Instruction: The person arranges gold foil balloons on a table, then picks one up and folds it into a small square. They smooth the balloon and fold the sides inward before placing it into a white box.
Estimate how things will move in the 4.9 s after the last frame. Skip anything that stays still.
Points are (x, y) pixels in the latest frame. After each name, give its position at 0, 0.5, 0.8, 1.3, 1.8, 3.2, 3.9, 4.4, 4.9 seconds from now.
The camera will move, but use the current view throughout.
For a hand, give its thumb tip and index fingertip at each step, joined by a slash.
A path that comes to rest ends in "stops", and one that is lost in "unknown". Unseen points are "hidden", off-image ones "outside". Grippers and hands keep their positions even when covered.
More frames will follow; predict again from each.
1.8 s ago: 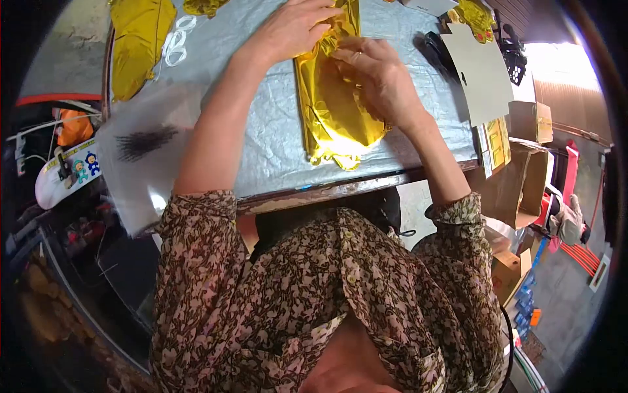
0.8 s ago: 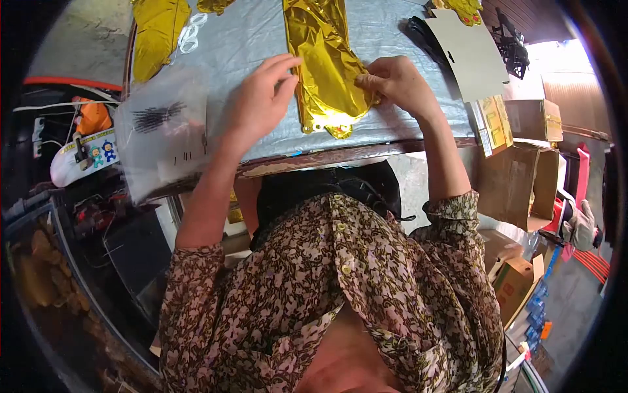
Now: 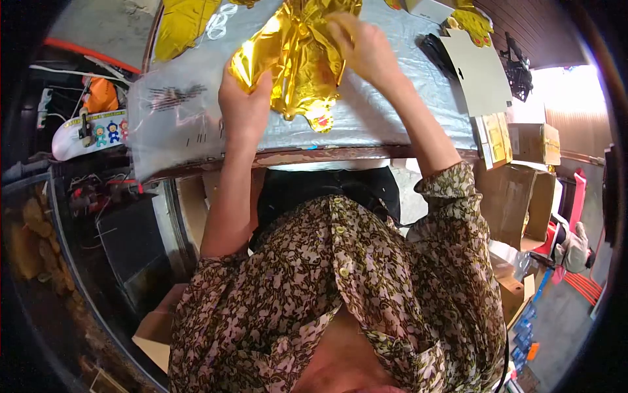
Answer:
gold foil balloon: (302, 47) (298, 58) (289, 61) (293, 63) (292, 61) (297, 59) (318, 55) (319, 57) (320, 60)
left hand: (269, 72)/(247, 51) (271, 104)/(256, 83) (250, 110)/(228, 91) (245, 92)/(226, 81) (256, 94)/(252, 89) (264, 83)/(250, 68) (302, 85)/(290, 74) (288, 75)/(290, 65) (299, 72)/(294, 58)
right hand: (322, 30)/(324, 26) (319, 76)/(311, 50) (319, 70)/(305, 45) (348, 50)/(335, 43) (328, 48)/(307, 47) (333, 64)/(306, 57) (335, 71)/(307, 64) (330, 72)/(314, 52) (326, 68)/(313, 57)

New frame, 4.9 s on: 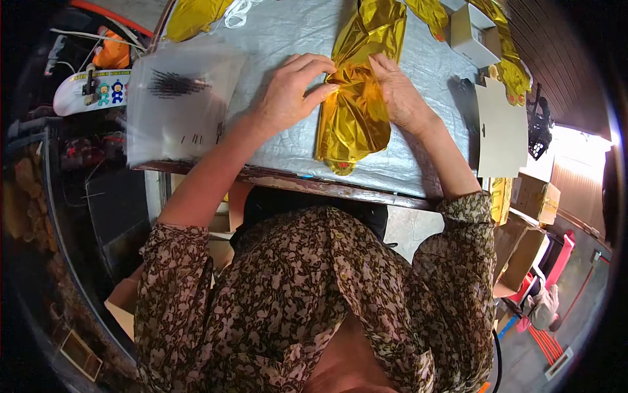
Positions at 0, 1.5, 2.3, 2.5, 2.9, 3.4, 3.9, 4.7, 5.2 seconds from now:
gold foil balloon: (359, 81) (372, 76) (370, 75) (370, 78) (370, 81) (368, 76) (369, 73) (365, 71) (369, 77)
left hand: (334, 87)/(333, 71) (344, 93)/(347, 69) (340, 100)/(347, 74) (338, 103)/(350, 76) (337, 104)/(352, 78) (341, 103)/(352, 79) (342, 48)/(345, 35) outside (362, 65)/(368, 57)
right hand: (366, 93)/(350, 72) (352, 24)/(363, 31) (351, 11)/(363, 16) (350, 9)/(360, 17) (345, 8)/(356, 13) (376, 46)/(371, 22) (351, 110)/(367, 72) stops

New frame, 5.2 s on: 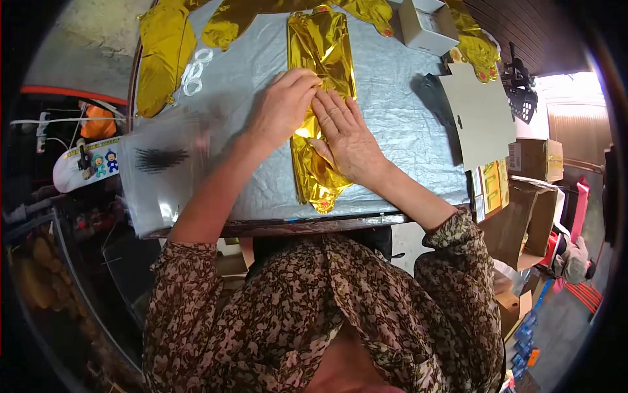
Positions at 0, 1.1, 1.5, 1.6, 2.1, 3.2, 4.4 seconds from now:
gold foil balloon: (322, 103) (328, 97) (331, 105) (329, 108) (317, 102) (313, 96) (303, 77)
left hand: (312, 93)/(316, 82) (309, 108)/(334, 78) (310, 98)/(332, 71) (308, 98)/(330, 70) (282, 101)/(298, 88) (281, 122)/(291, 107) (288, 108)/(273, 112)
right hand: (312, 140)/(316, 100) (351, 52)/(335, 39) (360, 88)/(351, 77) (352, 111)/(341, 99) (348, 114)/(331, 105) (338, 130)/(331, 113) (337, 101)/(339, 102)

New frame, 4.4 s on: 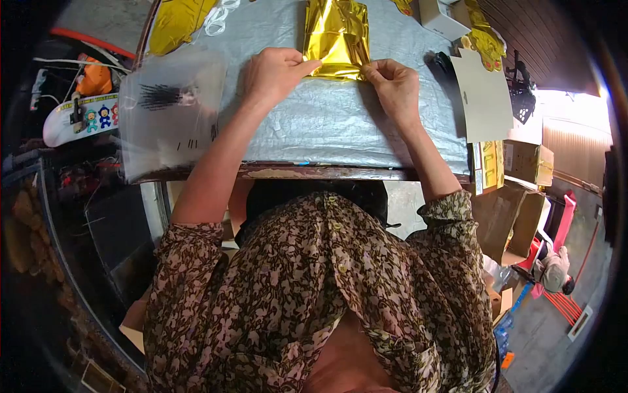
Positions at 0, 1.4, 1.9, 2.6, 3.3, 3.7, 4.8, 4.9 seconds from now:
left hand: (318, 64)/(298, 69) (313, 62)/(296, 63) (310, 62)/(292, 64) (320, 20)/(300, 12) (305, 18)/(293, 16) (313, 46)/(301, 23) (310, 85)/(315, 59) (310, 86)/(316, 59)
right hand: (365, 67)/(366, 70) (363, 72)/(367, 75) (317, 94)/(330, 48) (302, 114)/(312, 64) (300, 117)/(313, 63) (301, 115)/(315, 63) (313, 117)/(314, 71) (315, 115)/(319, 68)

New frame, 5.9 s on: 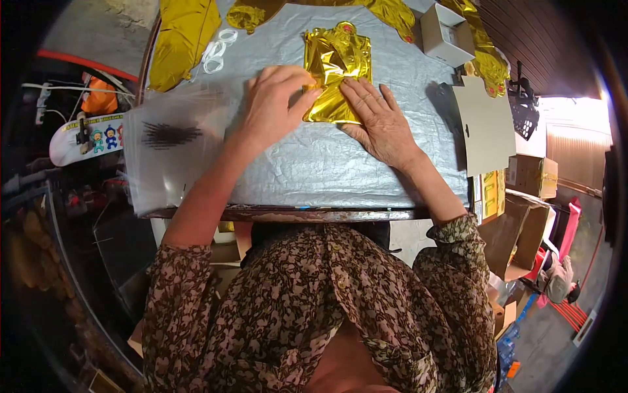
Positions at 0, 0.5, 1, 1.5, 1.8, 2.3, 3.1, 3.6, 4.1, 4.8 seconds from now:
gold foil balloon: (338, 76) (348, 78) (354, 86) (316, 99) (317, 98) (316, 97) (316, 97) (317, 99) (320, 108) (318, 109)
left hand: (316, 103)/(315, 86) (318, 90)/(326, 85) (314, 84)/(325, 80) (315, 81)/(326, 74) (317, 81)/(330, 72) (307, 77)/(308, 54) (308, 100)/(300, 66) (314, 106)/(298, 71) (310, 97)/(303, 73) (319, 77)/(336, 66)
right hand: (342, 129)/(346, 85) (355, 52)/(349, 35) (378, 60)/(374, 50) (350, 159)/(345, 144) (380, 108)/(365, 81) (367, 105)/(345, 79) (364, 105)/(344, 83) (361, 91)/(347, 65) (330, 115)/(329, 76) (309, 137)/(324, 95)

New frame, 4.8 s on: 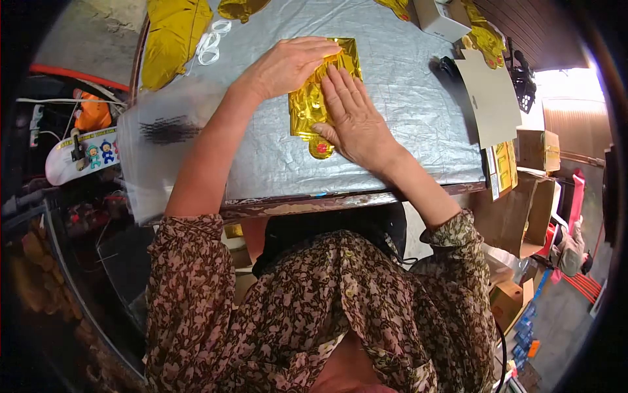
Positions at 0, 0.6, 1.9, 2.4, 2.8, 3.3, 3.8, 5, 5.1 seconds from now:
left hand: (320, 60)/(336, 49) (320, 62)/(335, 49) (337, 83)/(356, 68) (294, 123)/(317, 118) (298, 122)/(318, 117) (310, 126)/(328, 109) (317, 126)/(333, 94) (318, 117)/(307, 119) (318, 118)/(306, 120)
right hand: (316, 122)/(328, 76) (322, 124)/(330, 82) (375, 96)/(354, 85) (380, 97)/(354, 85) (377, 101)/(357, 83) (378, 101)/(356, 85) (372, 132)/(365, 112) (361, 114)/(371, 114) (362, 115)/(370, 114)

